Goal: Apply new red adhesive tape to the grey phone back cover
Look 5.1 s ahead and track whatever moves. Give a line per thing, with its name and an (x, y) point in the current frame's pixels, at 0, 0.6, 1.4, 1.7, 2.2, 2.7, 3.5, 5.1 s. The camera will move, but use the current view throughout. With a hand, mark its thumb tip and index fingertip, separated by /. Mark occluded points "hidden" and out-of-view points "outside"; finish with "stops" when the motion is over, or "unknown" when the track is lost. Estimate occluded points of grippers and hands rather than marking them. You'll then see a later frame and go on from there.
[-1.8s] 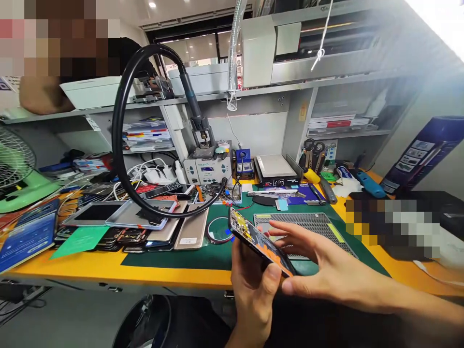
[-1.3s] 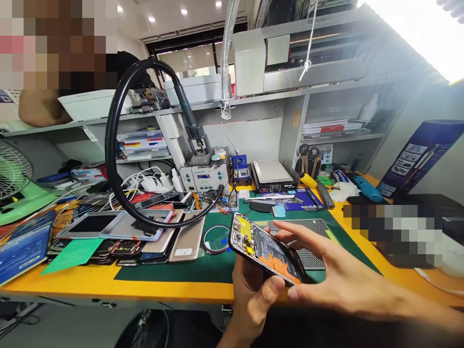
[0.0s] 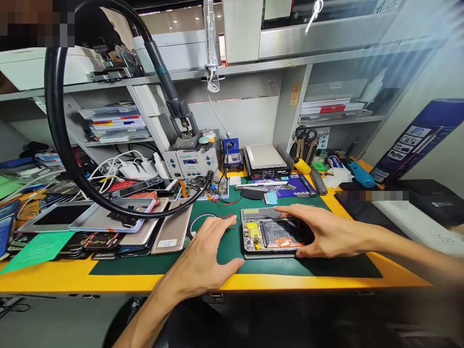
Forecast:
opened phone with exposed battery: (277, 235) (277, 231) (267, 232) (262, 232) stops
small piece of yellow tape: hidden hidden (260, 242) (256, 243) (255, 239) (257, 237) (286, 222) outside
left hand: (237, 259)/(237, 219) (248, 248)/(253, 211) (248, 248)/(251, 211) (248, 249)/(250, 213) (248, 248)/(252, 213) (248, 248)/(252, 215) (231, 264)/(231, 251) outside
right hand: (298, 252)/(273, 209) (300, 246)/(275, 206) (276, 238)/(276, 241) (263, 245)/(269, 252) (262, 240)/(269, 252) (269, 237)/(267, 246) (287, 223)/(294, 236) outside

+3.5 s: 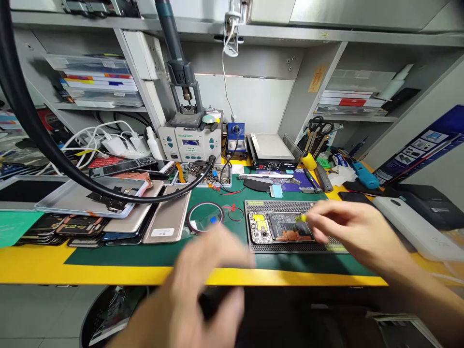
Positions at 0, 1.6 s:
small piece of yellow tape: (302, 218) (219, 340)
left hand: (232, 257)/(232, 243) outside
right hand: (303, 220)/(307, 233) outside

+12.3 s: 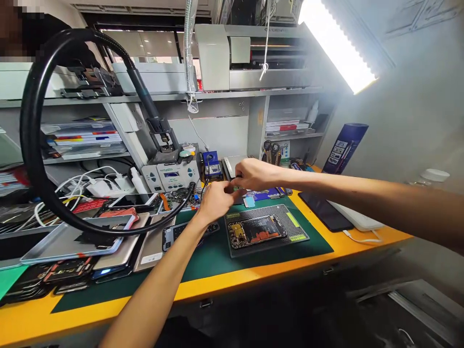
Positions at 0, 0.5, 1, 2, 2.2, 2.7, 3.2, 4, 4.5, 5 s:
grey phone back cover: (181, 234) (181, 234) (181, 234) (181, 234) (181, 234) (181, 234) (181, 234) (181, 234) (181, 234) (190, 226)
small glass bottle: (236, 190) (237, 194) (235, 199) (232, 207) stops
black bottle cap with brush: (264, 175) (237, 187) (235, 190) (232, 196) (231, 197) (233, 193) (233, 192) (235, 190) stops
left hand: (247, 190)/(238, 195) (243, 197)/(233, 202) (241, 204)/(234, 205) (235, 209)/(229, 209) (236, 210)/(229, 209) (235, 210)/(229, 210) (235, 210)/(230, 208) (235, 209)/(230, 207) (196, 211)/(198, 201) (171, 242)/(176, 221)
right hand: (231, 185)/(239, 184) (231, 189)/(240, 187) (231, 195)/(234, 190) (231, 204)/(235, 199) (231, 203)/(233, 200) (232, 197)/(234, 195) (231, 194)/(235, 193) (232, 194)/(237, 193) (236, 194)/(237, 193) (237, 193)/(237, 191)

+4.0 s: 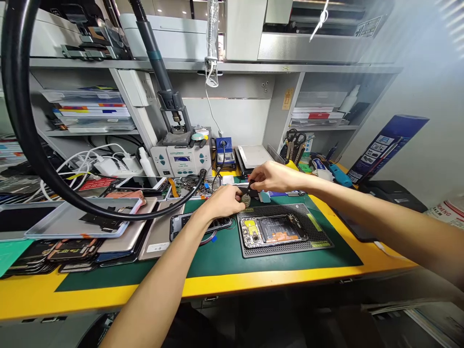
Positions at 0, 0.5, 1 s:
grey phone back cover: (190, 224) (190, 224) (198, 218)
left hand: (248, 204)/(242, 201) (207, 203)/(209, 192) (179, 233)/(184, 211)

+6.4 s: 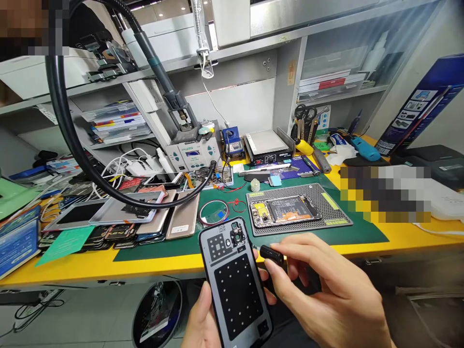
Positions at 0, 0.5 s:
black bottle cap with brush: (271, 255) (268, 268)
left hand: (214, 277)/(248, 263) (215, 283)/(230, 269)
right hand: (270, 261)/(271, 258) (272, 276)/(263, 268)

